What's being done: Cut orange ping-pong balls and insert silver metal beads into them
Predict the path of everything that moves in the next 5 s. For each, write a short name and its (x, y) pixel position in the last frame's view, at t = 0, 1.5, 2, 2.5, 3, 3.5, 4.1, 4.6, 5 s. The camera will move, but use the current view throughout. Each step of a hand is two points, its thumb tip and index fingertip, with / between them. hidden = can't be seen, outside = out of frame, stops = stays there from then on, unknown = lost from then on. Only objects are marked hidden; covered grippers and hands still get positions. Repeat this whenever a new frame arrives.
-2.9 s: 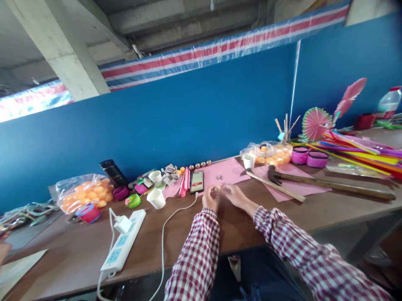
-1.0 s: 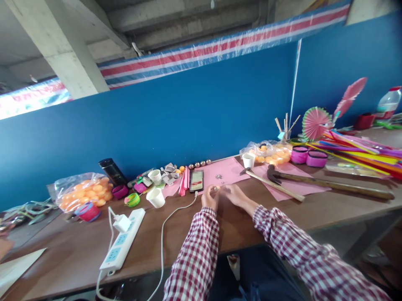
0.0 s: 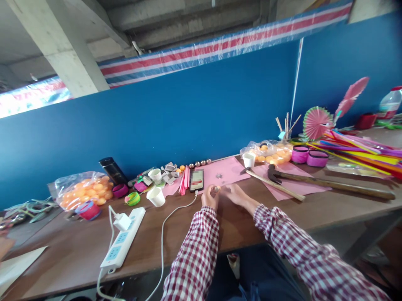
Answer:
right hand: (221, 191)/(220, 193) (221, 193)/(218, 189) (222, 188)/(219, 186) (222, 188)/(219, 185) (223, 187)/(219, 184) (224, 185)/(221, 185) (224, 181)/(222, 181) (225, 181)/(224, 182) (227, 180)/(225, 180)

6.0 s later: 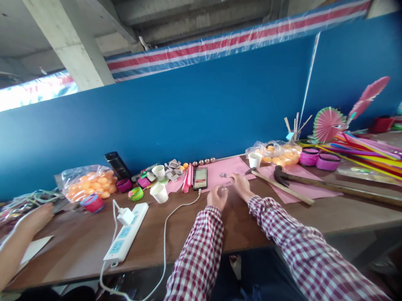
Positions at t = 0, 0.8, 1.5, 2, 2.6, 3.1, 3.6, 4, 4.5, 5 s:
right hand: (232, 178)/(230, 179) (232, 187)/(228, 186) (230, 187)/(226, 187) (228, 189)/(224, 189) (227, 189)/(225, 191) stops

